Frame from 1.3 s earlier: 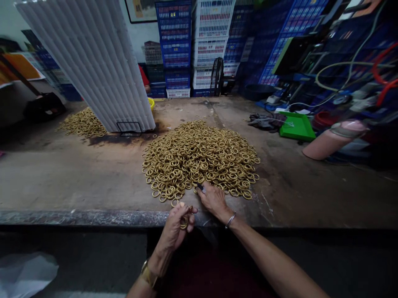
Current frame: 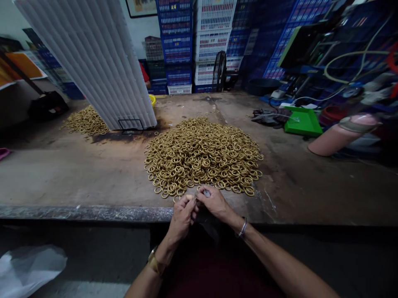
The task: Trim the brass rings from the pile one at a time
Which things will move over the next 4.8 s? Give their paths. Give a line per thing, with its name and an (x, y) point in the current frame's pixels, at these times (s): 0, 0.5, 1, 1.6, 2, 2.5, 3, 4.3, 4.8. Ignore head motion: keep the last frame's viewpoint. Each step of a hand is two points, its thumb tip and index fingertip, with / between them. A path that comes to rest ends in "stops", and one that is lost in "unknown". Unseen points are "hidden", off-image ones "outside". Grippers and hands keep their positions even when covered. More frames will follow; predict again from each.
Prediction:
small dark trimming knife: (206, 194) (204, 198) (199, 199) (189, 185) (202, 188) (207, 190) (205, 190) (197, 193) (182, 185)
brass ring: hidden hidden hidden hidden (194, 187) (197, 199) (197, 200) (192, 203) hidden
left hand: (196, 198)/(197, 207) (193, 197)/(193, 204) (194, 201)/(192, 208) (180, 200)/(184, 201) (186, 197)/(187, 194) (198, 198)/(198, 198) (197, 199)/(196, 202) (191, 203)/(191, 211) (176, 201)/(180, 201)
right hand: (197, 194)/(199, 197) (200, 198)/(200, 203) (202, 202)/(198, 203) (192, 188)/(191, 186) (197, 189)/(197, 192) (200, 201)/(204, 200) (197, 194)/(200, 199) (200, 199)/(197, 199) (184, 188)/(183, 185)

